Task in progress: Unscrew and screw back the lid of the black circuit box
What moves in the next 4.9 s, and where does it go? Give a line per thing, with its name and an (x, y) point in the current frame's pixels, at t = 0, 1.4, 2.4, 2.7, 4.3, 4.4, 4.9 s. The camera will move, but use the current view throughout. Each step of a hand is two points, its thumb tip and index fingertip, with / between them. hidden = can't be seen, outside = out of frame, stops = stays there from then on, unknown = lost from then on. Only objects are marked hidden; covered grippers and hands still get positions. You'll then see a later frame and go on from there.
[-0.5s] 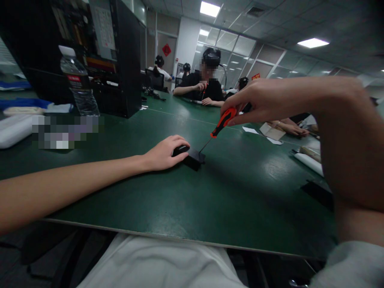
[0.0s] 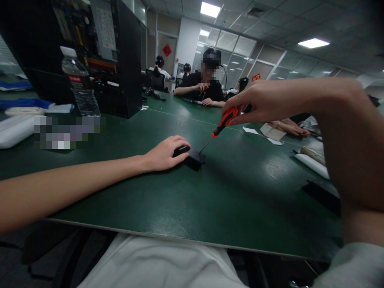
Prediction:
red and black screwdriver: (219, 129) (221, 129) (211, 130) (214, 129) hidden (214, 132) (208, 135)
left hand: (188, 155)/(191, 149) (188, 155)/(191, 149) (189, 158)/(192, 150) (191, 168)/(195, 156) stops
right hand: (230, 124)/(223, 122) (232, 124)/(228, 123) (213, 125)/(205, 126) (216, 131)/(207, 129) unknown

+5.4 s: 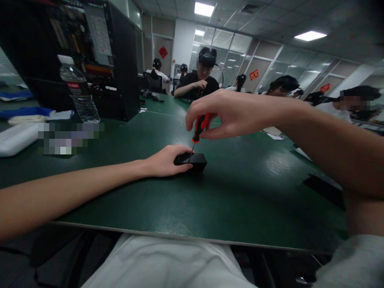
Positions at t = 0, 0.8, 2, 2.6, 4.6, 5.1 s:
red and black screwdriver: (198, 134) (202, 133) (232, 176) hidden (233, 168) hidden
right hand: (199, 137)/(190, 134) (196, 137)/(185, 133) (255, 179)/(236, 176) unknown

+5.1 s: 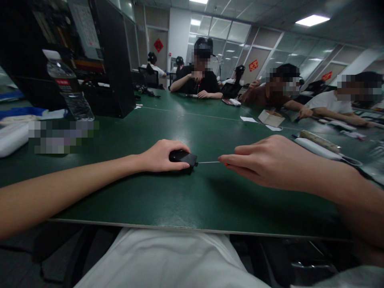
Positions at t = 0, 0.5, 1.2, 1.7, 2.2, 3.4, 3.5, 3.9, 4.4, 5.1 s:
red and black screwdriver: hidden hidden (223, 158) (218, 161) (216, 165) (217, 162) (217, 160) (218, 160) (215, 159) (215, 152)

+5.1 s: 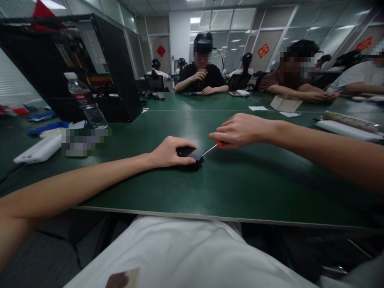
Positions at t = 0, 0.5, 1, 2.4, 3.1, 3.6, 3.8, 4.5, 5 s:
red and black screwdriver: (219, 144) (208, 144) (197, 143) (194, 142) (199, 140) (190, 143) (188, 141) (196, 139) (198, 139)
left hand: (196, 163)/(197, 151) (196, 163)/(198, 150) (195, 162)/(197, 147) (195, 161)/(196, 147) (195, 162)/(198, 147) (190, 159)/(194, 146) (184, 159)/(189, 145) (178, 155)/(182, 145) (178, 155)/(181, 146)
right hand: (216, 146)/(215, 141) (202, 145)/(204, 141) (192, 143)/(193, 141) (190, 140)/(194, 138) (201, 140)/(208, 138) (194, 143)/(199, 141) (195, 144)/(200, 144) (206, 142)/(210, 142) (205, 142)/(210, 142)

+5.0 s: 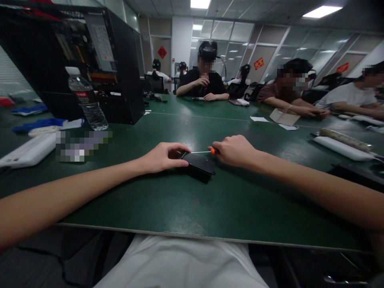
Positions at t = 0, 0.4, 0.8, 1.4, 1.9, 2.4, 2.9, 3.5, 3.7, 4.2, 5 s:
red and black screwdriver: (213, 151) (209, 156) (216, 149) (223, 172) stops
black circuit box lid: (199, 162) (198, 162) (199, 160) (200, 161) (200, 161) (200, 161) (200, 159) (199, 151) stops
left hand: (189, 166)/(191, 155) (190, 165)/(190, 154) (192, 165)/(191, 153) (193, 164)/(190, 155) (192, 165)/(191, 156) (190, 165)/(194, 152) (191, 164)/(194, 152) (188, 149)/(188, 155) stops
right hand: (214, 151)/(218, 151) (208, 160)/(210, 158) (215, 155)/(217, 154) (214, 157)/(211, 152) (209, 173)/(204, 161) (211, 170)/(206, 161) (212, 169)/(208, 162) (214, 158)/(211, 157) stops

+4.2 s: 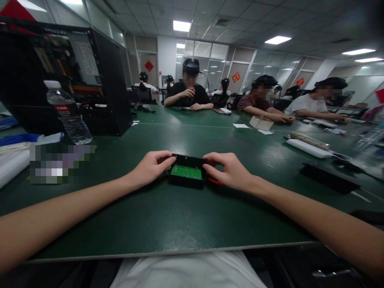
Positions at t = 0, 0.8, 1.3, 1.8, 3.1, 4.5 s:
left hand: (178, 159)/(179, 164) (178, 158)/(177, 166) (178, 158)/(177, 166) (177, 158)/(177, 165) (178, 159)/(176, 167) (158, 139)/(173, 143)
right hand: (205, 167)/(202, 166) (205, 167)/(202, 165) (205, 167)/(202, 165) (205, 166)/(202, 166) (205, 168)/(202, 166) (217, 155)/(208, 145)

